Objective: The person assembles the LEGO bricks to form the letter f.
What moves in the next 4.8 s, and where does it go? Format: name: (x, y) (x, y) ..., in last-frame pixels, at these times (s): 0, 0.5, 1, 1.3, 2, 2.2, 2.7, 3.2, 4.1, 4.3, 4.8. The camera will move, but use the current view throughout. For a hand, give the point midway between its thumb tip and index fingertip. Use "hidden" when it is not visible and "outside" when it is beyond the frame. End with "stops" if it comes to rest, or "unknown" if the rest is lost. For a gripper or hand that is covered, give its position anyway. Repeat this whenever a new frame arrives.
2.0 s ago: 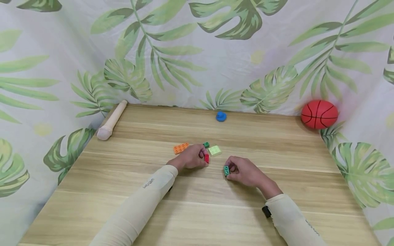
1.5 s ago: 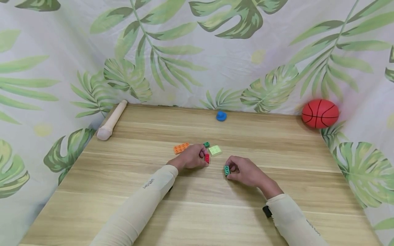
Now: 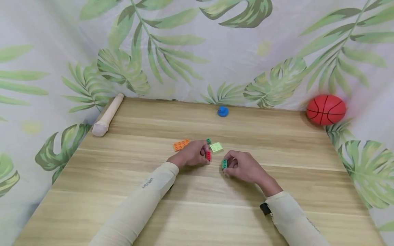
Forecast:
teal green LEGO brick: (225, 164) (220, 157) (209, 154) stops
right hand: (217, 167) (212, 159) (201, 157) (200, 156) (201, 157) (201, 156) (202, 158) (203, 159) (202, 157) (203, 158) (203, 160)

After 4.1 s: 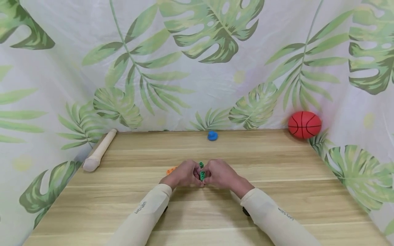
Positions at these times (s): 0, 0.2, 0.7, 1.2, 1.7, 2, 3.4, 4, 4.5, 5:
red LEGO brick: hidden hidden hidden hidden hidden hidden (204, 182) (206, 186) (200, 188) (190, 190)
teal green LEGO brick: (203, 176) (203, 176) (203, 175) (203, 174) (203, 174) (203, 174) (203, 175) (205, 179) (199, 182) (189, 184)
left hand: (194, 181) (194, 181) (195, 181) (196, 180) (196, 180) (196, 179) (195, 180) (198, 184) (191, 187) (181, 190)
right hand: (195, 177) (196, 177) (196, 179) (197, 179) (196, 178) (196, 177) (201, 164) (184, 158) (183, 162) (177, 166)

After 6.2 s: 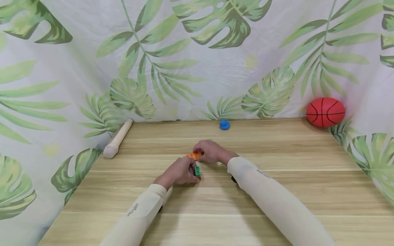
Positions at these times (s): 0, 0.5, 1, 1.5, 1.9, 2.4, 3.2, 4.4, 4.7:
long orange LEGO plate: (195, 156) (200, 154) (203, 153) (204, 154) (204, 154) (204, 154) (206, 150) (201, 163) (201, 162)
right hand: (189, 156) (197, 154) (198, 153) (199, 153) (199, 154) (199, 154) (202, 150) (196, 161) (196, 161)

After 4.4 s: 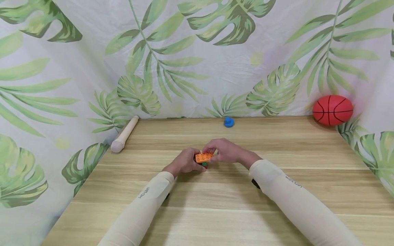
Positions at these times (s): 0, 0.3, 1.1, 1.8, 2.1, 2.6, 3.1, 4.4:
left hand: (197, 165) (197, 166) (196, 165) (194, 158) stops

